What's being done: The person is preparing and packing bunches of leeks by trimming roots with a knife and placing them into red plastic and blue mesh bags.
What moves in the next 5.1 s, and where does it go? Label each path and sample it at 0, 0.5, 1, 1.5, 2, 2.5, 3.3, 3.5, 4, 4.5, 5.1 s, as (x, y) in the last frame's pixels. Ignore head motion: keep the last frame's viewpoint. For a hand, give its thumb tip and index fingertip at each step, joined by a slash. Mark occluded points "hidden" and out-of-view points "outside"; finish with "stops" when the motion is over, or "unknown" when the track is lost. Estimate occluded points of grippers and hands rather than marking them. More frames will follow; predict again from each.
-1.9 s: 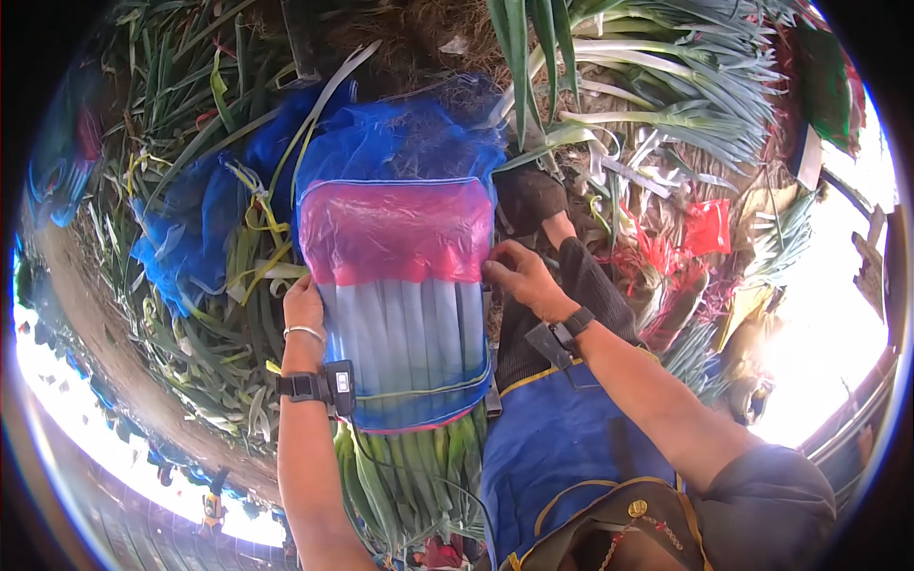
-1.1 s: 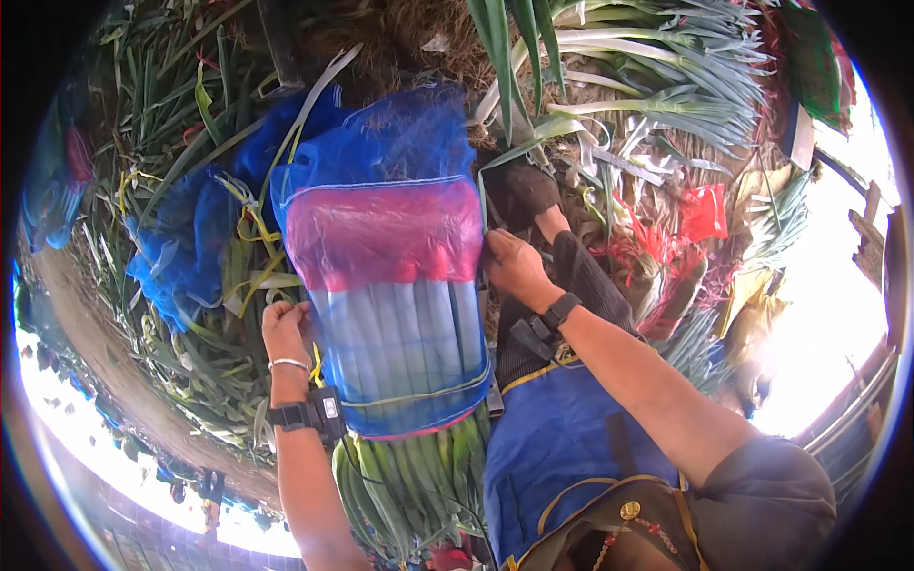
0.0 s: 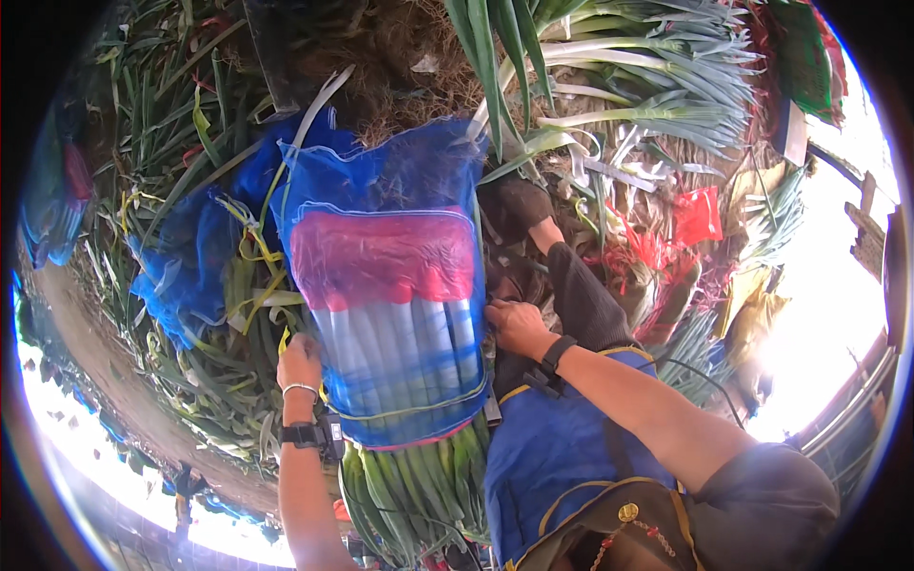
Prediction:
leek bundle with red plastic cap: (397, 365) (395, 361) (392, 363) (396, 361) (395, 363) (394, 364) (404, 382) (407, 381) (412, 382) (400, 368) (393, 365)
blue mesh bag: (388, 293) (387, 294) (382, 301) (386, 303) (385, 314) (384, 318) (396, 329) (397, 329) (402, 329) (390, 320) (386, 321)
left hand: (313, 349)/(311, 346) (319, 368)/(316, 363) (323, 386)/(320, 374) (316, 316)/(325, 316) (322, 366)/(321, 358) (317, 358)/(314, 355) (359, 411)/(351, 382) (367, 410)/(362, 391) (376, 432)/(372, 430) (315, 339)/(323, 338) (324, 361)/(327, 348)
right hand: (497, 328)/(491, 318) (495, 354)/(490, 344) (502, 371)/(498, 364) (460, 315)/(458, 324) (462, 324)/(458, 337) (489, 364)/(498, 366) (477, 404)/(462, 380) (478, 392)/(467, 384) (476, 420)/(478, 414) (457, 326)/(459, 333) (484, 359)/(493, 358)

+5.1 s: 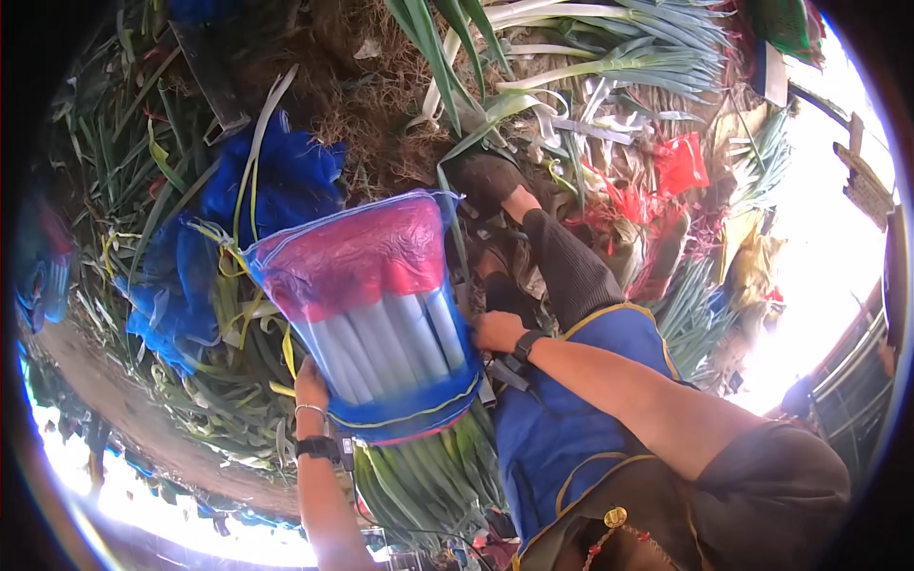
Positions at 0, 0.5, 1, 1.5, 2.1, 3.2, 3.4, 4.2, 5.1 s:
left hand: (318, 364)/(319, 350) (320, 372)/(309, 363) (337, 343)/(309, 347) (336, 333)/(308, 342) (335, 330)/(309, 342) (329, 322)/(307, 332) (329, 321)/(305, 331) (330, 314)/(303, 321) (351, 364)/(307, 362)
right hand: (475, 337)/(484, 335) (468, 321)/(470, 314) (340, 309)/(292, 286) (324, 299)/(273, 269) (316, 302)/(265, 265) (362, 328)/(334, 320) (367, 330)/(334, 319) (368, 319)/(332, 308) (372, 324)/(336, 317)

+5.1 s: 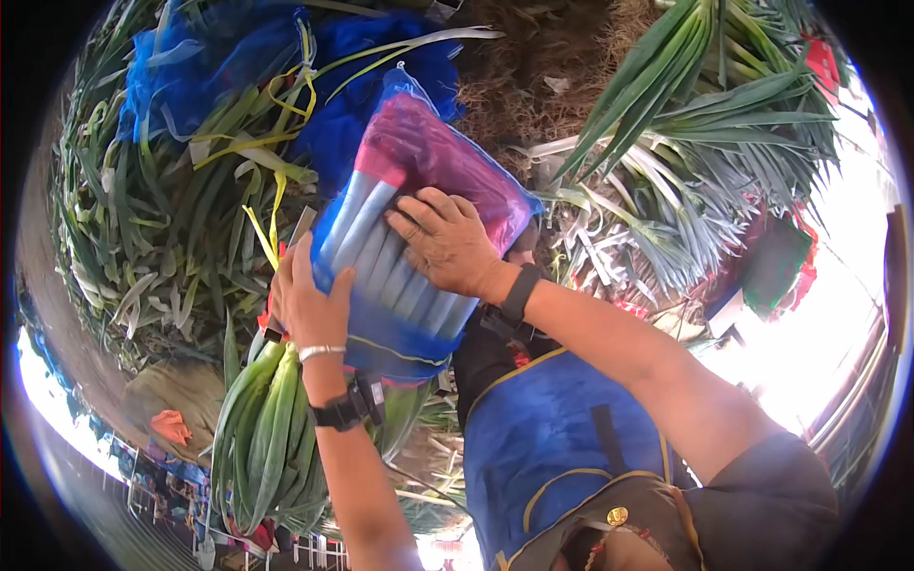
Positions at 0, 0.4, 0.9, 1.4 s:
left hand: (349, 270)/(308, 232) (332, 335)/(282, 323) (325, 293)/(289, 280) (312, 286)/(285, 275)
right hand: (414, 252)/(397, 218) (437, 251)/(414, 224) (578, 266)/(575, 252) (594, 317)/(592, 311)

